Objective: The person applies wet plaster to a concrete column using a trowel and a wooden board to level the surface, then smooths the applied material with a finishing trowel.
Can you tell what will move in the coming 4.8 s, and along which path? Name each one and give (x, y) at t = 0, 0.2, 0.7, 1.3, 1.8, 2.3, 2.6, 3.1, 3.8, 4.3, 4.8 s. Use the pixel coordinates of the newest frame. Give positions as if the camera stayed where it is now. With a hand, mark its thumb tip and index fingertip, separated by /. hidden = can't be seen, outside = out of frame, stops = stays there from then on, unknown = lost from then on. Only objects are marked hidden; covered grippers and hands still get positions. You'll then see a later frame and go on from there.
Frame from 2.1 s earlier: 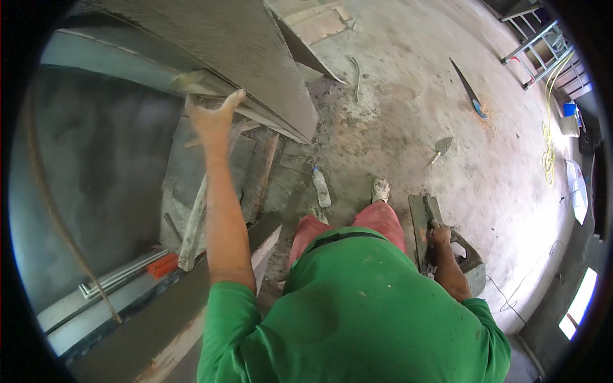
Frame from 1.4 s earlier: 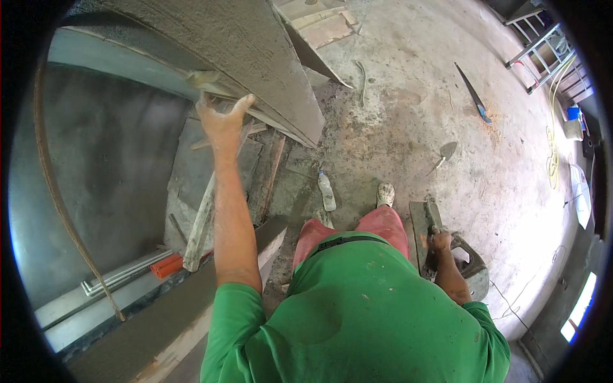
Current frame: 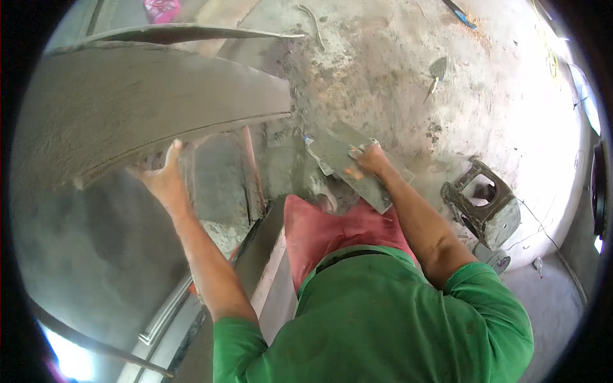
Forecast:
long wooden straightedge board: (192, 137) (188, 139) (186, 144) (185, 148) (180, 150) (173, 154) (180, 149) (181, 149) (219, 140) (230, 133) (234, 131)
rectangular plastering float: (358, 165) (331, 169) (287, 158) (285, 157) (283, 160) (301, 171) (313, 177) (311, 177) (282, 153) (281, 154) (286, 158)
left hand: (180, 142)/(132, 153) (176, 144)/(141, 156) (192, 139)/(169, 142) (191, 138)/(166, 142) (190, 143)/(164, 145) (200, 141)/(165, 144) (197, 140)/(165, 141) (200, 137)/(179, 137) (213, 143)/(201, 146) (236, 132)/(223, 132) (236, 131)/(224, 130)
right hand: (355, 166)/(362, 160) (316, 162)/(324, 159) (281, 147)/(286, 154) (278, 149)/(282, 155) (275, 150)/(282, 155) (294, 159)/(300, 162) (307, 159)/(313, 161) (302, 157)/(310, 165) (282, 141)/(288, 148) (284, 141)/(287, 149) (291, 149)/(292, 155)

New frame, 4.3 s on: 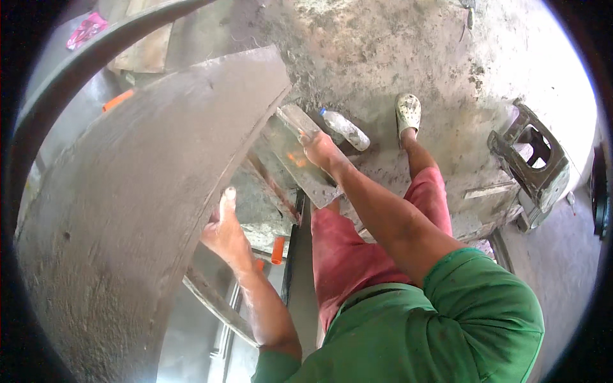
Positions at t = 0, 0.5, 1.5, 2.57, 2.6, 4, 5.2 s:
long wooden straightedge board: (218, 191) (224, 180) (236, 171) (239, 175) (240, 172) (241, 166) (243, 165)
rectangular plastering float: (305, 155) (313, 159) (352, 121) (314, 109) (310, 108) (332, 129) (319, 139)
left hand: (228, 190)/(208, 190) (227, 181)/(208, 183) (231, 188)/(220, 195) (205, 234)/(195, 233) (207, 226)/(196, 225) (201, 227)/(188, 226) (202, 220)/(187, 220)
right hand: (303, 138)/(310, 144) (316, 146)/(319, 150) (354, 116)/(349, 111) (320, 102)/(318, 101) (318, 104)/(317, 103) (336, 124)/(335, 120) (320, 132)/(317, 132)

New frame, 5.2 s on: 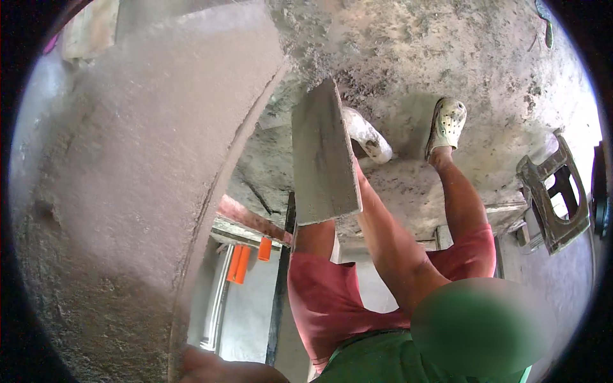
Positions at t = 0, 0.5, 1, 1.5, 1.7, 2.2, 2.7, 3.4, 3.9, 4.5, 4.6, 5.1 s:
long wooden straightedge board: (206, 222) (207, 220) (208, 215) (207, 220) (208, 219) (202, 227) (203, 232) (208, 223) (204, 227) (194, 240) (190, 235) (198, 234)
rectangular plastering float: (325, 155) (325, 145) (326, 128) (329, 109) (325, 109) (296, 158) (297, 136) (330, 114) (317, 115) (335, 184) (312, 175) (287, 141)
left hand: (164, 344)/(148, 324) (161, 337)/(143, 318) (162, 335)/(142, 318) (166, 343)/(144, 327) (164, 342)/(142, 327) (165, 359)/(138, 340) (169, 360)/(149, 335) (165, 341)/(153, 334) (163, 342)/(154, 340) (174, 329)/(174, 329) (167, 340)/(168, 334) (163, 371)/(140, 335)
right hand: (327, 146)/(322, 143) (327, 141)/(321, 137) (336, 128)/(328, 126) (341, 97)/(333, 98) (336, 98)/(333, 100) (323, 153)/(317, 148) (313, 126)/(313, 126) (341, 96)/(335, 107) (328, 101)/(321, 112) (338, 180)/(329, 181) (312, 166)/(305, 168) (283, 126)/(278, 129)

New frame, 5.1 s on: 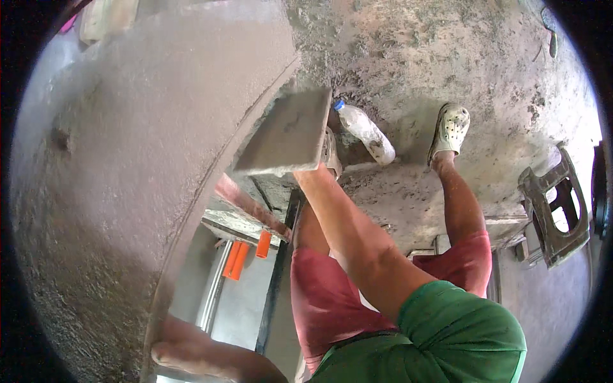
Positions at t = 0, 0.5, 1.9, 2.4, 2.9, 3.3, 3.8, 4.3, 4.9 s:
long wooden straightedge board: (194, 213) (202, 202) (177, 246) (184, 230) (188, 219) (198, 209) (197, 211) stops
rectangular plastering float: (289, 134) (308, 130) (286, 168) (293, 154) (289, 149) (305, 130) (322, 114) (318, 107) (282, 154)
left hand: (142, 346)/(124, 310) (145, 333)/(131, 313) (153, 317)/(129, 298) (158, 325)/(132, 296) (151, 318)/(136, 298) (160, 302)/(150, 293) (148, 321)/(145, 301) (147, 319)/(145, 305) (149, 309)/(156, 305)
right hand: (287, 119)/(281, 122) (315, 124)/(308, 126) (297, 160)/(306, 164) (302, 141)/(310, 143) (296, 136)/(306, 138) (313, 118)/(321, 120) (334, 102)/(330, 112) (329, 92)/(324, 94) (298, 157)/(296, 149)

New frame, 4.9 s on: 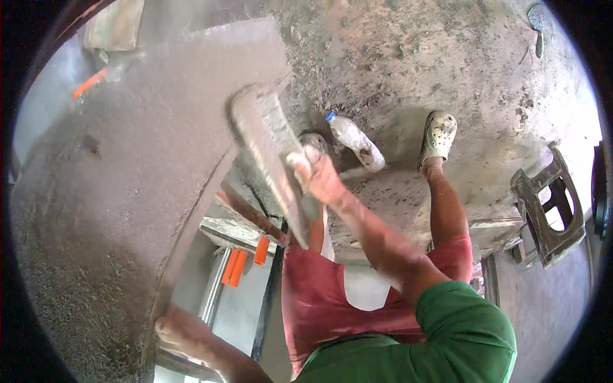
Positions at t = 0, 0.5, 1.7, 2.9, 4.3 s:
long wooden straightedge board: (199, 214) (176, 247) (195, 216) (215, 177) (202, 205)
rectangular plastering float: (278, 161) (257, 198) (310, 161) (416, 50) (408, 49)
left hand: (153, 300)/(159, 297) (157, 318)/(154, 302) (159, 309)/(162, 296) (160, 298)/(161, 295) (151, 316)/(154, 313)
right hand: (292, 164)/(290, 156) (269, 206)/(274, 200) (319, 148)/(307, 146) (372, 51)/(374, 43) (407, 53)/(416, 33)

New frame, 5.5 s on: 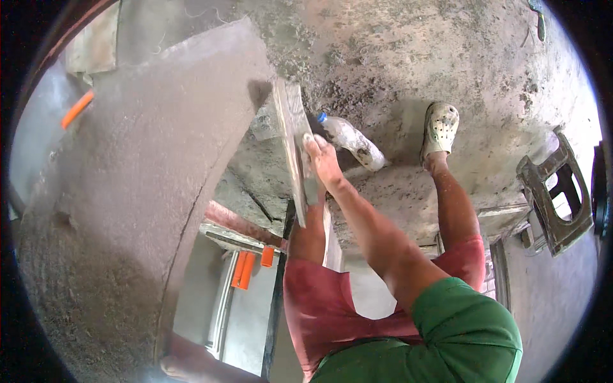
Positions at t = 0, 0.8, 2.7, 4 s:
long wooden straightedge board: (193, 228) (204, 220) (179, 274) (198, 232)
rectangular plastering float: (296, 148) (306, 122) (278, 138) (307, 131)
left hand: (164, 333)/(158, 330) (167, 326)/(160, 322) (204, 375)/(170, 352) (158, 332)/(137, 311)
right hand: (308, 139)/(309, 152) (316, 110)/(312, 120) (286, 130)/(284, 138) (317, 118)/(316, 134)

